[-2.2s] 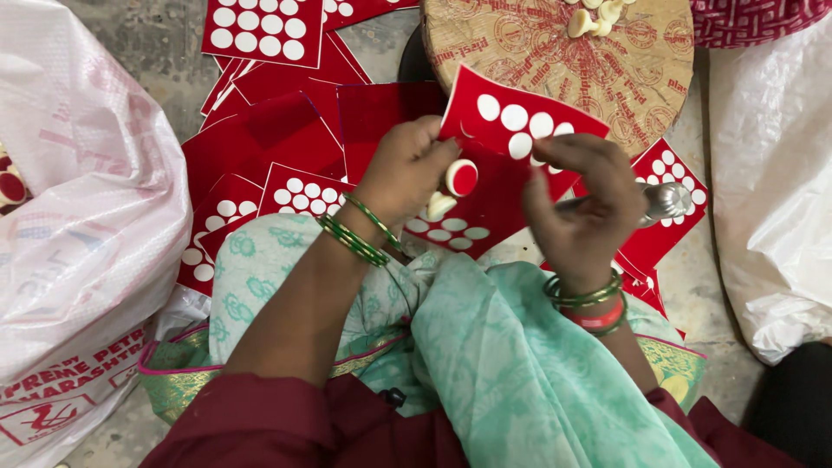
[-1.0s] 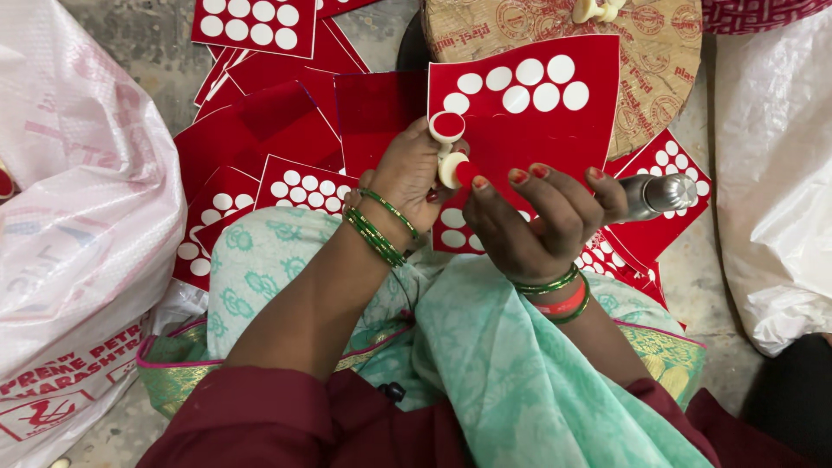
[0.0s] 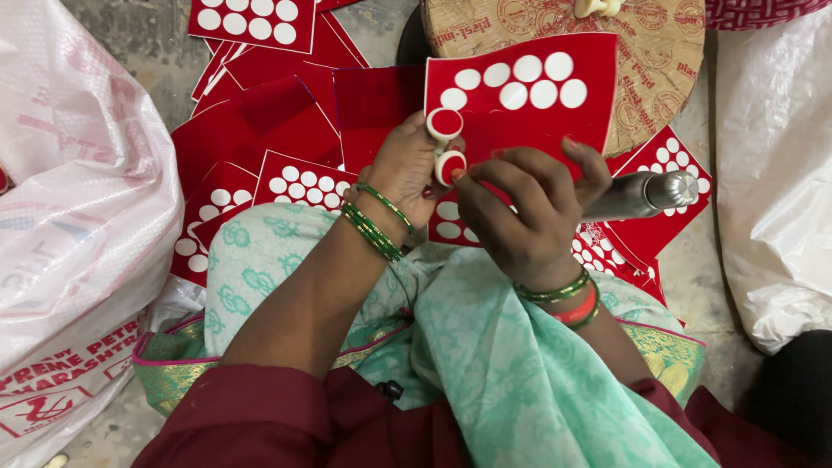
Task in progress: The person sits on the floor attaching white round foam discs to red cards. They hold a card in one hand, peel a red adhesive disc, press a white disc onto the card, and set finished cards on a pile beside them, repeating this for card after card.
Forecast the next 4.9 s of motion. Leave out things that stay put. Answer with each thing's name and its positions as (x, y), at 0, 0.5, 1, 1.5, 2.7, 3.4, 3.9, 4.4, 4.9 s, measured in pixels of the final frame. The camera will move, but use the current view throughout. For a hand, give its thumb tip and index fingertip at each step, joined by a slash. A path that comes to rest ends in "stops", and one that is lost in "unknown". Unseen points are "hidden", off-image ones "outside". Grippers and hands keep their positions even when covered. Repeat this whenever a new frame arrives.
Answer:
red adhesive sheet with white circles: (520, 133) (540, 134) (552, 133) (520, 121) (513, 126) (487, 135) (482, 141) (526, 128) (491, 132)
pair of cream chess pieces: (447, 146) (469, 161) (464, 161) (472, 162) hidden hidden hidden hidden hidden
pair of cream chess pieces: hidden hidden hidden hidden hidden (596, 22) (520, 51) (440, 79) (436, 82)
left hand: (450, 119)/(451, 126) (472, 119)/(481, 119) (472, 124)/(474, 125) (469, 121)/(465, 126) (459, 68)/(470, 62) (449, 70)/(443, 69) (484, 88)/(478, 58) (461, 81)/(473, 71) (465, 82)/(476, 91)
right hand: (459, 185)/(461, 182) (467, 185)/(475, 172) (473, 184)/(478, 157) (458, 181)/(473, 136) outside (598, 21)/(614, 0) (526, 71)/(537, 51) (458, 103)/(461, 86) (524, 92)/(539, 60)

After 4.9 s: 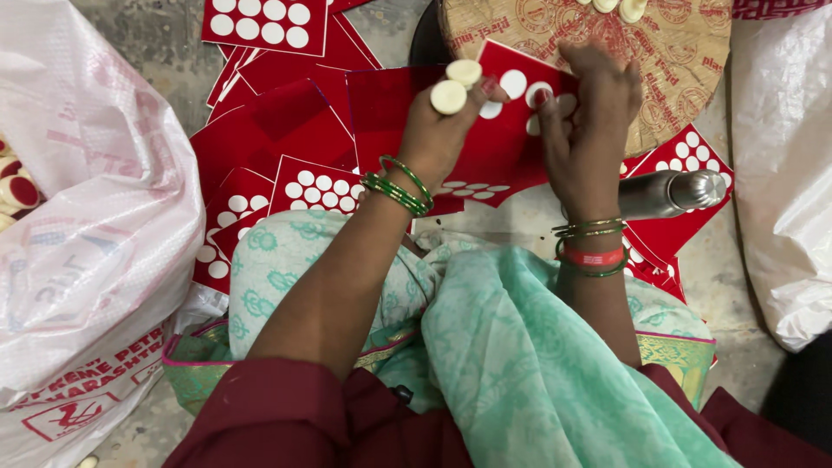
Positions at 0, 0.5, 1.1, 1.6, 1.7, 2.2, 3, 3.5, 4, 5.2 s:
red adhesive sheet with white circles: (514, 137) (514, 160) (507, 190) (534, 204) (536, 208) (578, 185) (570, 179) (565, 184) (562, 180) (567, 177)
pair of cream chess pieces: (456, 86) (482, 112) (487, 119) (512, 161) (515, 169) (512, 161) (517, 168) (517, 171) (518, 170) (503, 160)
left hand: (486, 86)/(497, 94) (508, 137)/(494, 104) (514, 149)/(509, 113) (533, 184)/(531, 155) (534, 190)/(530, 166) (532, 182)/(522, 160) (536, 193)/(538, 163) (539, 195)/(535, 165) (539, 195)/(534, 171) (532, 178)/(519, 160)
right hand: (549, 96)/(566, 64) (550, 91)/(555, 83) (525, 168)/(541, 127) (562, 187)/(562, 164) (565, 189)/(564, 173) (566, 191)/(582, 193) (536, 195)/(556, 204) (535, 196)/(546, 195) (541, 197)/(555, 201) (510, 219)/(494, 204)

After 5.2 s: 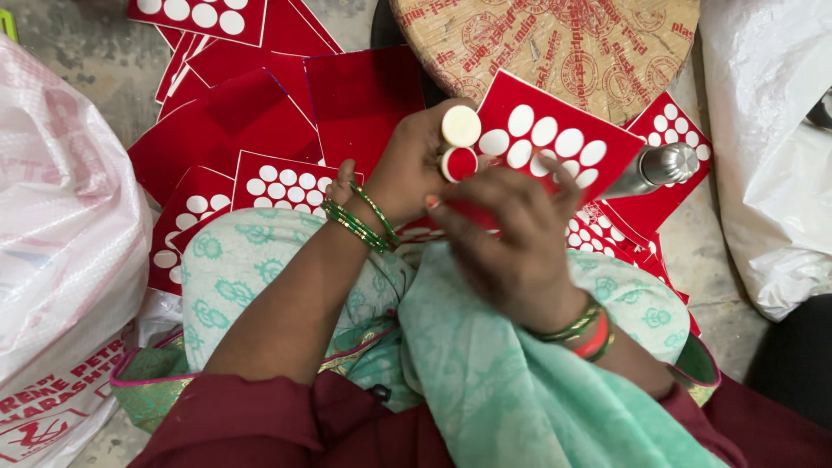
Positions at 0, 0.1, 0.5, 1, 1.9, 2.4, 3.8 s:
red adhesive sheet with white circles: (526, 159) (524, 157) (517, 160) (526, 145) (509, 204) (500, 211) (500, 226)
pair of cream chess pieces: (459, 144) (452, 138) (422, 116) (418, 111) (458, 156) (459, 161) (483, 189)
left hand: (491, 162)/(476, 143) (486, 160)/(477, 130) (479, 147)/(456, 122) (469, 136)/(453, 112) (506, 174)/(489, 145) (501, 172)/(484, 151) (495, 201)/(511, 162)
right hand: (463, 207)/(441, 193) (468, 230)/(446, 214) (574, 140)/(642, 75) (618, 102)/(635, 100) (507, 192)/(524, 153) (525, 180)/(521, 165) (498, 184)/(507, 187)

